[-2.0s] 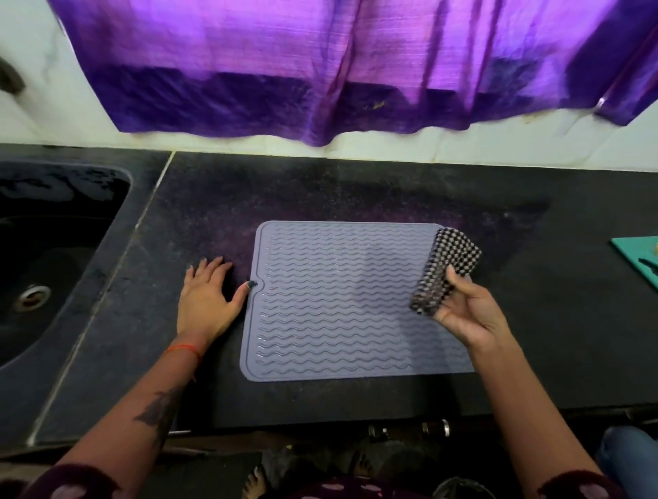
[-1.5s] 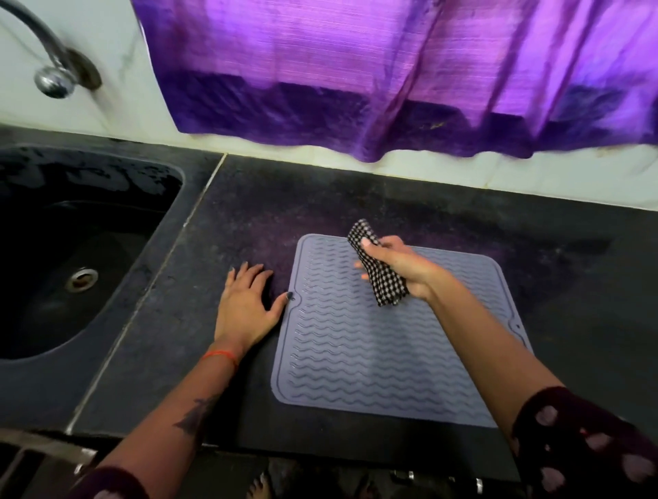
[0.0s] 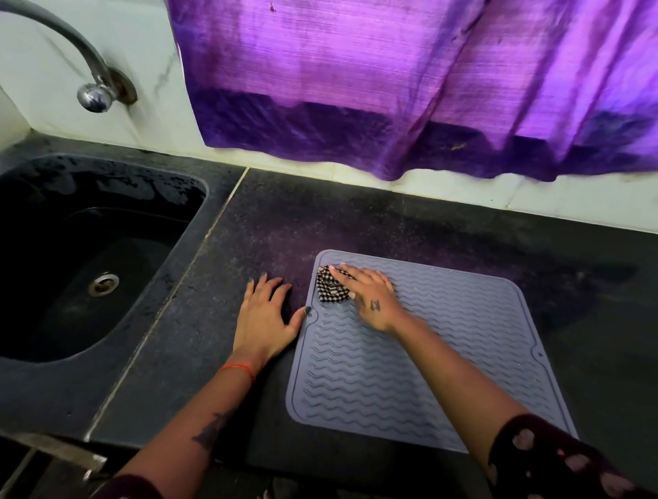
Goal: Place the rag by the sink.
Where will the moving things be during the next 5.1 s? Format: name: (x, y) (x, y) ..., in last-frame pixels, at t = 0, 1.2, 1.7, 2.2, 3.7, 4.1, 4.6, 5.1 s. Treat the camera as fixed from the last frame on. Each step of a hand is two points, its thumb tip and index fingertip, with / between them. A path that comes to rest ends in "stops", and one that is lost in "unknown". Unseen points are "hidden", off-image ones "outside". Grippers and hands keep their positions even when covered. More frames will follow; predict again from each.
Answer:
black and white checkered rag: (336, 284) (357, 271) (352, 271) (338, 292) (319, 378) (324, 419) (373, 442) (404, 375)
left hand: (306, 305)/(288, 285) (305, 304)/(288, 283) (306, 305)/(288, 283) (303, 304)/(287, 283) (297, 302)/(285, 286) (304, 307)/(283, 288) (339, 307)/(330, 276) (369, 310)/(351, 277)
right hand: (356, 294)/(334, 263) (364, 271)/(361, 252) (369, 278)/(356, 253) (361, 297)/(344, 270) (330, 386)/(319, 353) (345, 421)/(328, 390) (391, 439)/(371, 412) (425, 387)/(409, 358)

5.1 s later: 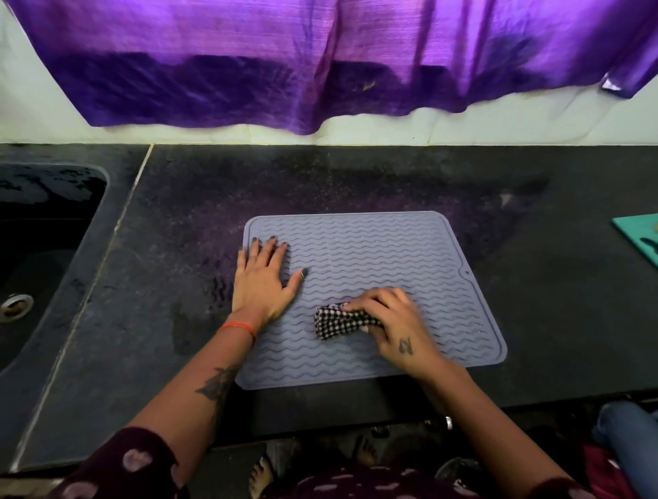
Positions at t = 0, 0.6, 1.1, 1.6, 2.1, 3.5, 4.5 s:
black and white checkered rag: (344, 320) (339, 281) (330, 236) (323, 223) (322, 219) (360, 275) (382, 331)
right hand: (366, 326)/(346, 303) (358, 281)/(339, 260) (343, 240)/(337, 220) (336, 231)/(332, 208) (334, 226)/(330, 206) (378, 293)/(369, 270) (397, 344)/(383, 319)

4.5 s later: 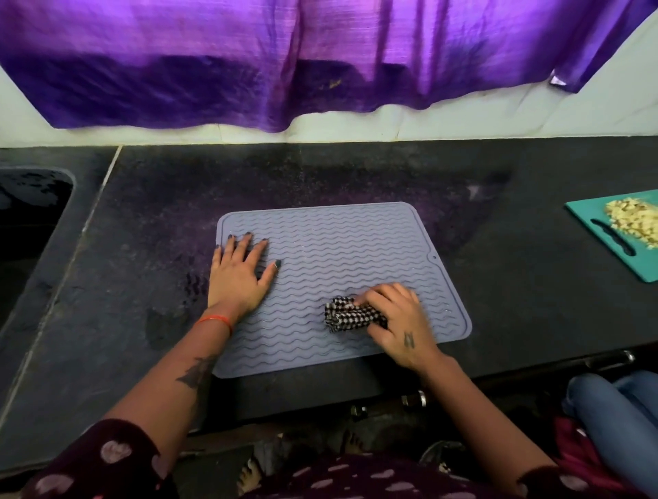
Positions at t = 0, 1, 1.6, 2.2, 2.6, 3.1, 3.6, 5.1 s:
black and white checkered rag: (354, 314) (374, 293) (360, 244) (361, 213) (356, 206) (382, 209) (386, 224) (386, 295)
left hand: (275, 260)/(261, 238) (292, 252)/(274, 229) stops
right hand: (368, 325)/(355, 303) (403, 299)/(373, 279) (381, 256)/(360, 231) (380, 216)/(359, 200) (375, 211)/(354, 196) (403, 218)/(389, 199) (404, 237)/(388, 216) (402, 310)/(383, 281)

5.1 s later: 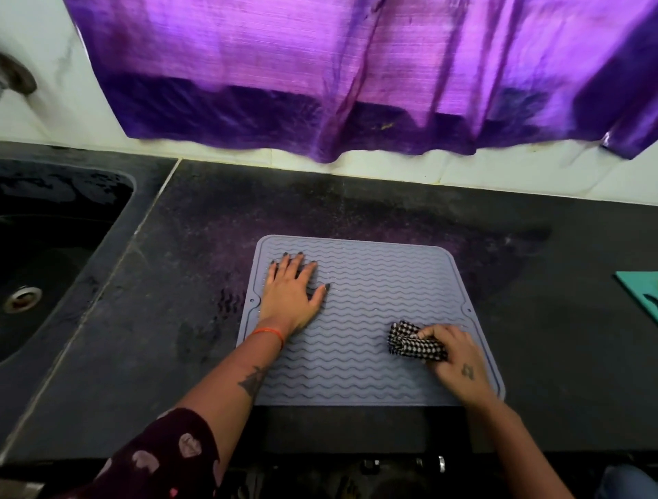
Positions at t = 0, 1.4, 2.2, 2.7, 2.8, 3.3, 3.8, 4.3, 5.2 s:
black and white checkered rag: (415, 343) (421, 307) (411, 257) (441, 257) (441, 258) (444, 279) (464, 332) (455, 345) (344, 340)
left hand: (326, 283)/(313, 258) (326, 282)/(312, 258) (326, 280)/(312, 259) (325, 281)/(311, 260) (326, 282)/(311, 260) (325, 282)/(310, 259) (326, 283)/(311, 259) (322, 284)/(309, 262) (278, 285)/(275, 267)
right hand: (431, 362)/(415, 328) (430, 325)/(413, 299) (423, 264)/(415, 245) (448, 269)/(453, 254) (445, 274)/(453, 261) (446, 292)/(454, 279) (468, 351)/(475, 337) (456, 365)/(469, 350) (342, 360)/(357, 343)

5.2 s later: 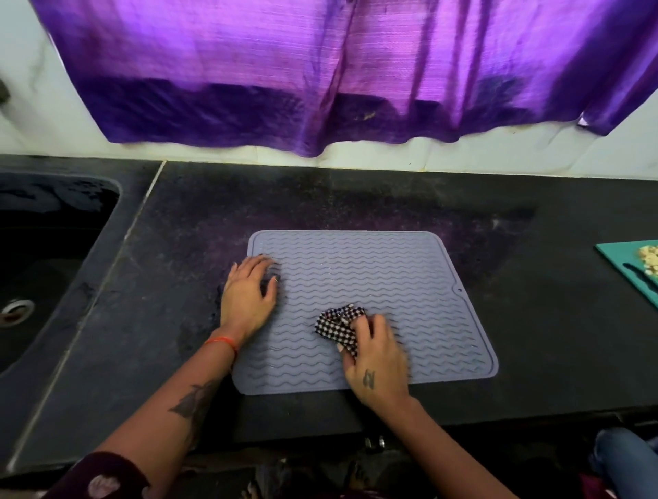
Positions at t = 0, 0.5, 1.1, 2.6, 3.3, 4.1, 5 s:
black and white checkered rag: (341, 326) (300, 335) (240, 380) (261, 242) (295, 236) (310, 254) (350, 254)
left hand: (273, 279)/(269, 261) (241, 280)/(230, 262) (244, 280)/(229, 262) (236, 272)/(225, 256) (241, 273)/(227, 259) stops
right hand: (341, 346)/(354, 329) (298, 351)/(310, 330) (245, 404)/(247, 369) (274, 251)/(259, 230) (309, 243)/(299, 225) (333, 259)/(306, 243) (335, 262)/(354, 247)

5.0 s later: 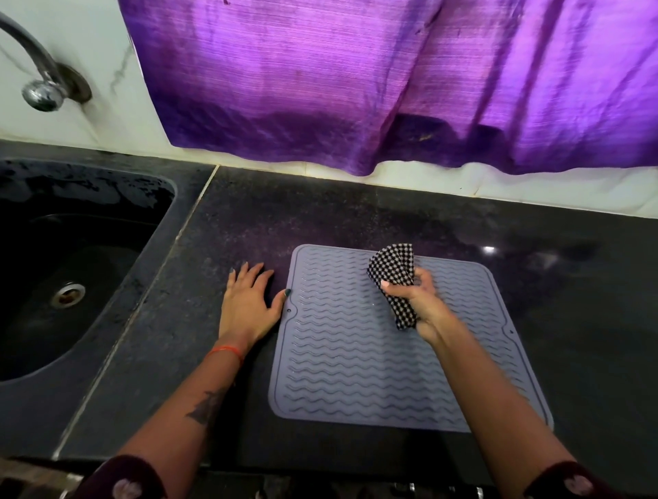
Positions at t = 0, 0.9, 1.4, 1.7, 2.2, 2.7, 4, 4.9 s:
black and white checkered rag: (396, 280) (356, 271) (304, 258) (326, 247) (360, 256) (400, 256) (506, 302) (435, 296)
right hand: (380, 287)/(400, 272) (357, 283)/(355, 254) (305, 279)/(294, 247) (326, 262)/(324, 235) (359, 272)/(360, 244) (406, 267)/(405, 242) (498, 321)/(508, 294) (423, 310)/(433, 289)

